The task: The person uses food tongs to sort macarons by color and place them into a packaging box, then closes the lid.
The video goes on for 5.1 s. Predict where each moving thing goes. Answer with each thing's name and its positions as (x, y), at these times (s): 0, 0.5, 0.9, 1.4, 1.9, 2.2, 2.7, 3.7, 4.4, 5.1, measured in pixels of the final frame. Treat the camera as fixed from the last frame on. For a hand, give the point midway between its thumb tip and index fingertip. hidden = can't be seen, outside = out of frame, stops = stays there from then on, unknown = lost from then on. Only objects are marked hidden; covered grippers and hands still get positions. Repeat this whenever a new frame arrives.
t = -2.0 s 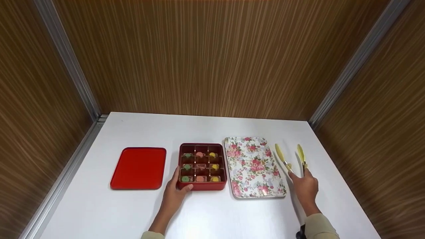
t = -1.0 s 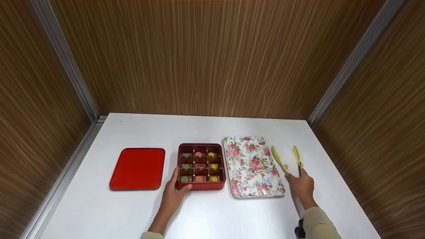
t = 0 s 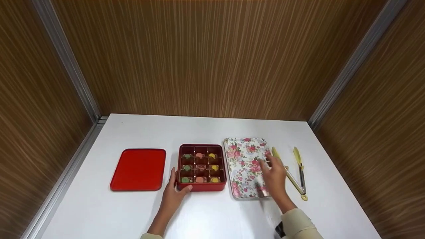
red square lid: (139, 170) (139, 170) (139, 170) (139, 170) (139, 169) (139, 170) (136, 179) (136, 184) stops
left hand: (186, 174) (170, 177) (134, 177) (114, 178) (114, 179) (115, 180) (110, 190) (106, 195) stops
right hand: (265, 157) (224, 153) (196, 150) (169, 157) (164, 167) (164, 170) (166, 168) (168, 163) stops

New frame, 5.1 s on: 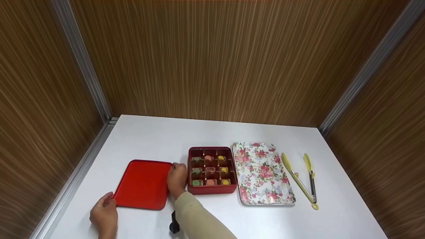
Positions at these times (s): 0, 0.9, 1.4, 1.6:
red square lid: (144, 185) (142, 182) (152, 171) (165, 167)
left hand: (115, 195) (116, 196) (126, 187) (140, 182)
right hand: (176, 164) (173, 157) (182, 144) (193, 140)

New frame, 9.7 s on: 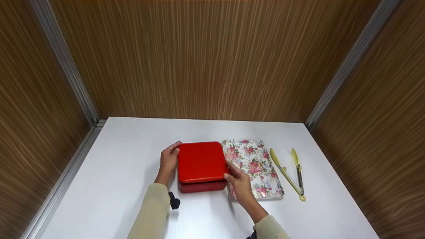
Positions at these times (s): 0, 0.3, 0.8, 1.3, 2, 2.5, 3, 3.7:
left hand: (183, 144) (184, 143) (186, 143) (184, 144) (187, 144) (194, 152) (194, 158) (195, 146)
right hand: (229, 166) (227, 168) (227, 170) (225, 170) (229, 170) (224, 153) unknown

